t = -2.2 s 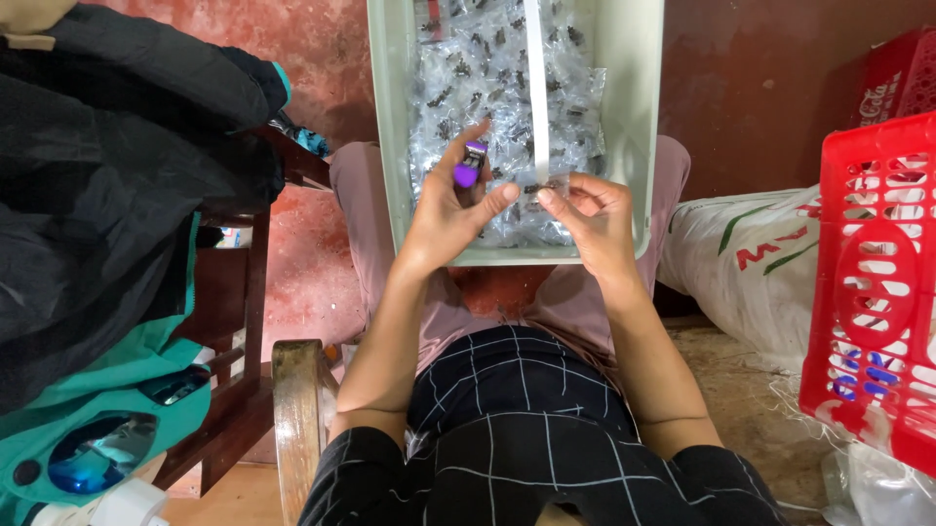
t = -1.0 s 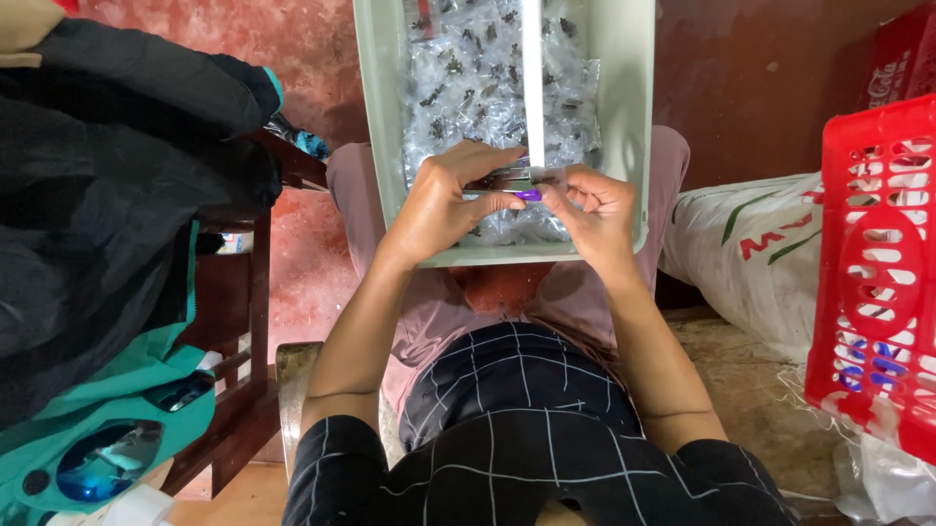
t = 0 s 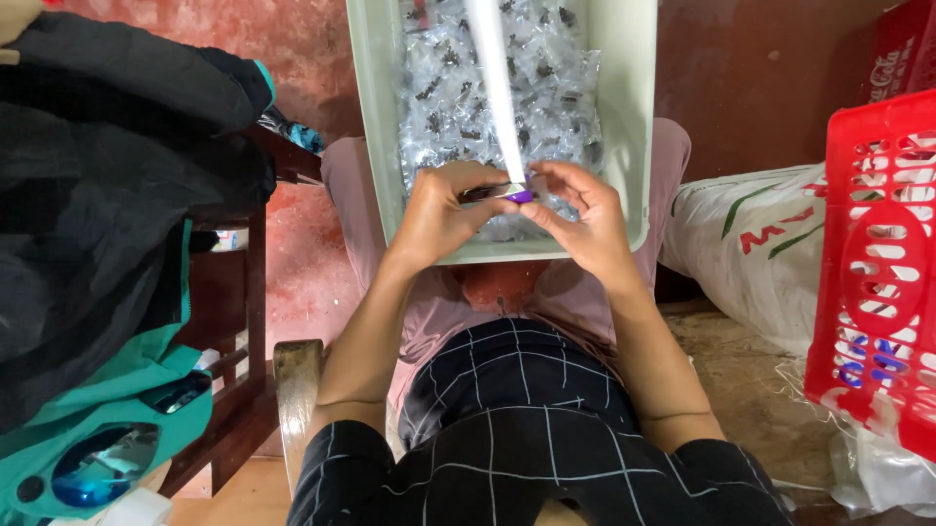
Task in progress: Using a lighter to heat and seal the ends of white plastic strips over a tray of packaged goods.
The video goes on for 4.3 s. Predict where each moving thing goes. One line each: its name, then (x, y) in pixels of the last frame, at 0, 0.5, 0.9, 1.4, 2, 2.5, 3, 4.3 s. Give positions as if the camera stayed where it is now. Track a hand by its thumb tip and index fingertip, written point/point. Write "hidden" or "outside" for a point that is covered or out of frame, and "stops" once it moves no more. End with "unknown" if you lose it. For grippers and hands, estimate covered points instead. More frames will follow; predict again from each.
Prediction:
small purple stapler: (500, 190) (405, 192) (384, 210) (390, 199) (458, 187) (474, 175) (458, 165) (471, 172)
long white strip: (497, 85) (322, 111) (410, 105) (413, 62) (538, 57) (492, 77) (434, 73) (480, 79)
small clear packet of dark bits: (538, 186) (474, 219) (447, 242) hidden hidden hidden hidden hidden
small clear packet of dark bits: hidden hidden (529, 91) (521, 119) (527, 187) (545, 203) (532, 194) (534, 186)
left hand: (519, 209)/(515, 177) (465, 190)/(443, 198) (428, 197)/(420, 205) (447, 192)/(435, 183) (511, 181)/(499, 178) (527, 170)/(515, 187) (508, 166)/(477, 196) (520, 171)/(488, 196)
right hand: (518, 205)/(530, 175) (502, 182)/(506, 151) (515, 99)/(525, 78) (506, 115)/(509, 93) (528, 163)/(526, 157) (546, 190)/(547, 178) (527, 214)/(536, 191) (531, 193)/(534, 192)

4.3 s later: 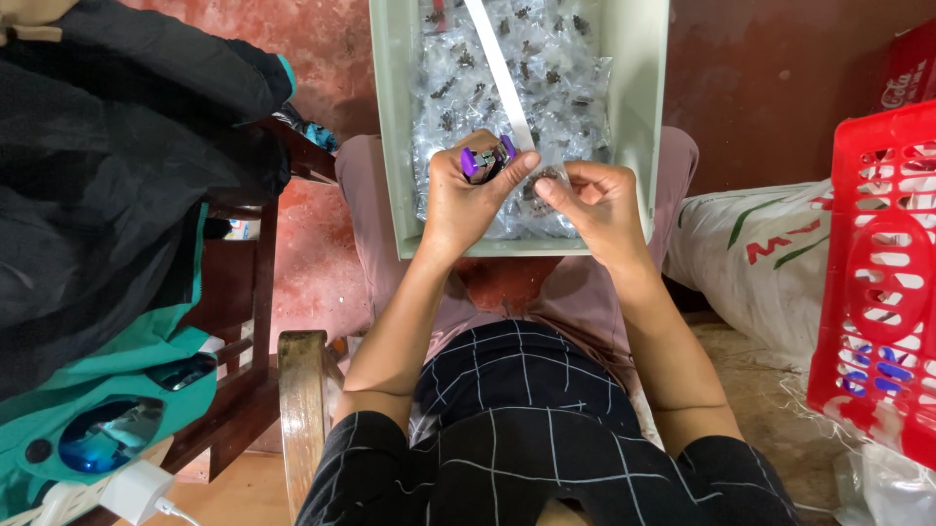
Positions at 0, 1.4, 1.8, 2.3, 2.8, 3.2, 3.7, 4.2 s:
small purple stapler: (486, 161) (519, 184) (518, 182) (377, 144) (343, 181) (372, 184) (390, 180) (481, 191)
long white strip: (499, 70) (492, 80) (494, 85) (312, 72) (344, 93) (383, 93) (409, 89) (602, 85)
small clear packet of dark bits: (546, 178) (560, 181) (558, 179) (460, 158) (420, 193) (436, 196) (447, 197) hidden
small clear packet of dark bits: hidden hidden hidden hidden hidden (522, 191) (581, 122) (565, 191)
left hand: (533, 162)/(501, 185) (540, 205)/(532, 169) (541, 201)/(528, 167) (431, 128)/(417, 133) (392, 156)/(385, 153) (417, 166)/(408, 165) (438, 168)/(428, 167) (522, 194)/(518, 183)
right hand: (542, 186)/(545, 185) (539, 193)/(543, 179) (537, 188)/(547, 163) (548, 159)/(557, 131) (499, 191)/(494, 188) (528, 213)/(517, 166) (574, 125)/(567, 115) (554, 183)/(555, 142)

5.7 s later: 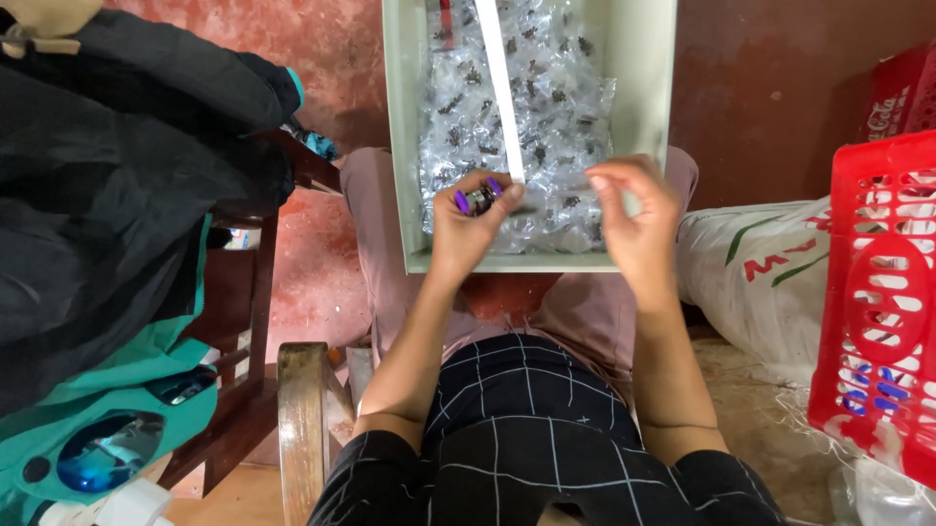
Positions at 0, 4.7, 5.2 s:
small purple stapler: (478, 197) (470, 192) (453, 193)
long white strip: (502, 85) (519, 172) hidden
right hand: (592, 174)/(585, 175) (732, 209)/(731, 182) (537, 186)/(540, 179)

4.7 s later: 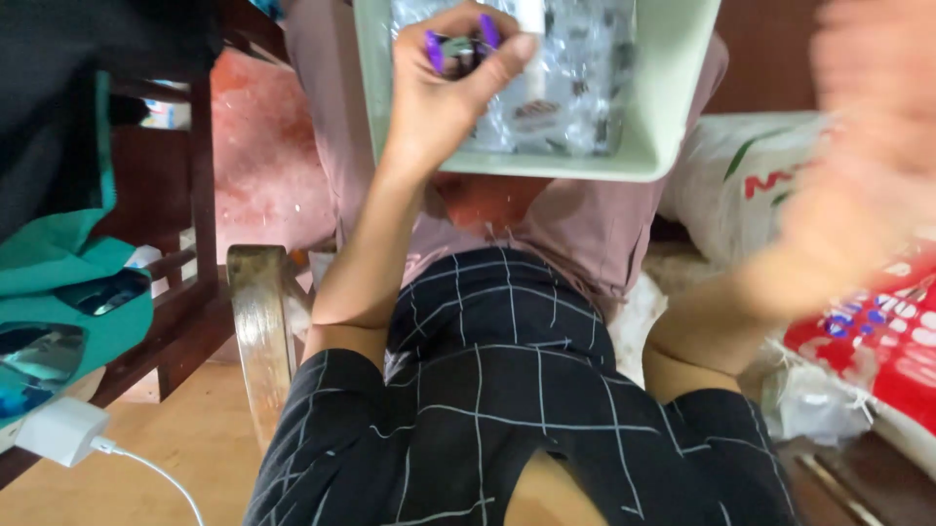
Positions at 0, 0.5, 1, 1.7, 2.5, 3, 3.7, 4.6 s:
small purple stapler: (462, 48) (438, 49) (415, 50) (475, 59) (479, 60) (462, 39) (485, 51) (497, 31)
long white strip: (532, 20) hidden hidden (522, 21) (534, 31) (526, 22) (539, 31) (561, 37)
small clear packet of dark bits: hidden hidden (587, 96) (570, 47) (561, 106) (552, 89) (551, 100) (563, 79)
right hand: (799, 96)/(812, 55) (550, 50)/(556, 39) (583, 86)/(587, 83) (572, 38)/(595, 5) (547, 73)/(561, 60) (536, 126)/(552, 85) (554, 88)/(552, 85) (565, 82)/(567, 60)

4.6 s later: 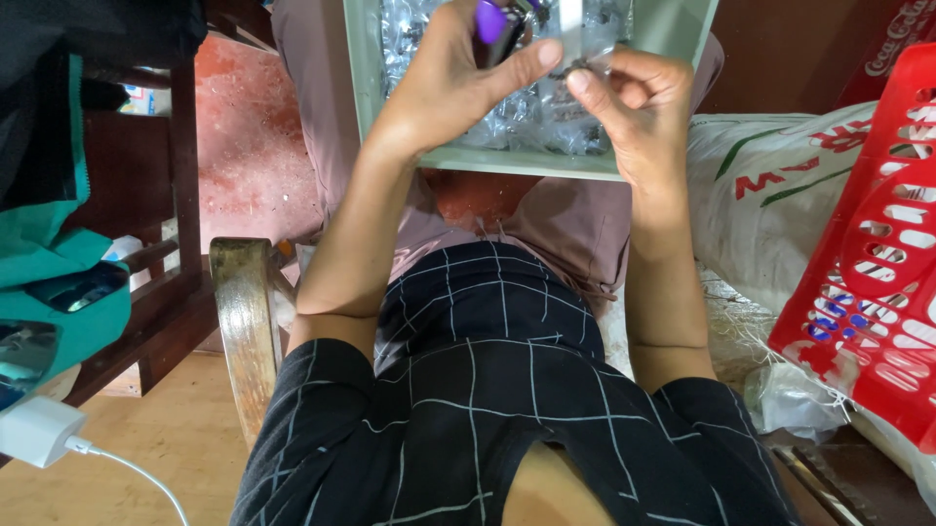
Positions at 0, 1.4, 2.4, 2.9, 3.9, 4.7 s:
small purple stapler: (505, 20) (552, 70) (477, 48) (476, 50) (489, 53) (498, 59)
long white strip: (570, 29) (582, 31) outside outside outside outside
small clear packet of dark bits: (570, 73) (599, 71) (583, 94) (528, 93) (531, 87) hidden
left hand: (557, 43)/(514, 49) (576, 99)/(574, 53) (520, 55)/(519, 22) (548, 60)/(530, 50) (517, 60)/(533, 36) (521, 72)/(537, 37)
right hand: (572, 77)/(574, 53) (577, 102)/(590, 54) (596, 62)/(604, 40) (543, 61)/(545, 49) (540, 71)/(543, 59) (529, 67)/(525, 63)

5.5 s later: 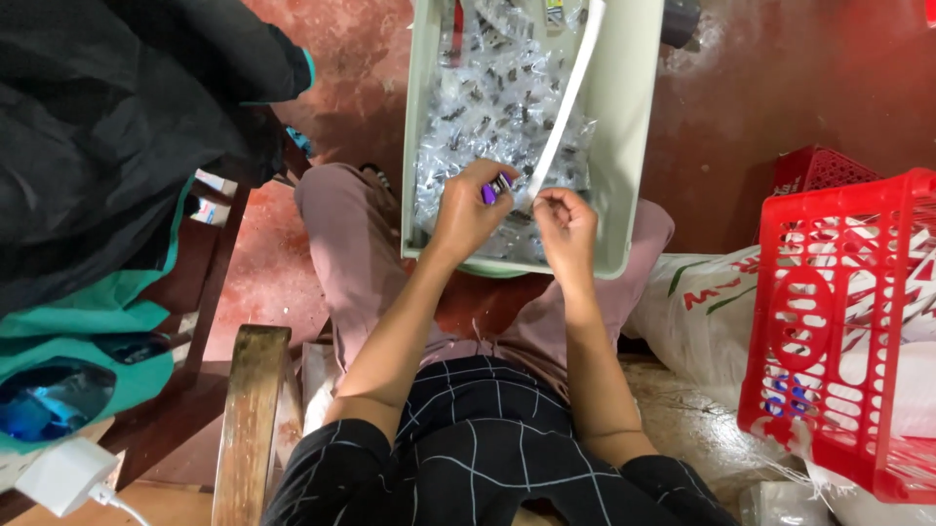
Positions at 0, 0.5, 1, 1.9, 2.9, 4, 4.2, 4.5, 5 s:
small purple stapler: (496, 188) (496, 185) (498, 201) (483, 194) (480, 172) (472, 193) (466, 189) (450, 166) (513, 136)
long white strip: (570, 95) (562, 103) (584, 135) (504, 101) (509, 97) (505, 92) (485, 95) (465, 110) (563, 106)
small clear packet of dark bits: hidden hidden hidden hidden hidden hidden hidden (570, 101) (580, 139)
left hand: (506, 193)/(518, 176) (521, 188)/(519, 175) (523, 202)/(519, 196) (506, 203)/(512, 187) (528, 168)/(519, 161) (500, 186)/(502, 179) (496, 183)/(498, 176) (488, 162)/(487, 162) (552, 132)/(544, 131)
right hand: (540, 198)/(536, 194) (528, 200)/(528, 191) (525, 202)/(524, 197) (519, 200)/(521, 194) (512, 212)/(526, 217) (578, 62)/(580, 61) (579, 59)/(585, 47) (565, 100)/(563, 85) (582, 148)/(594, 114)

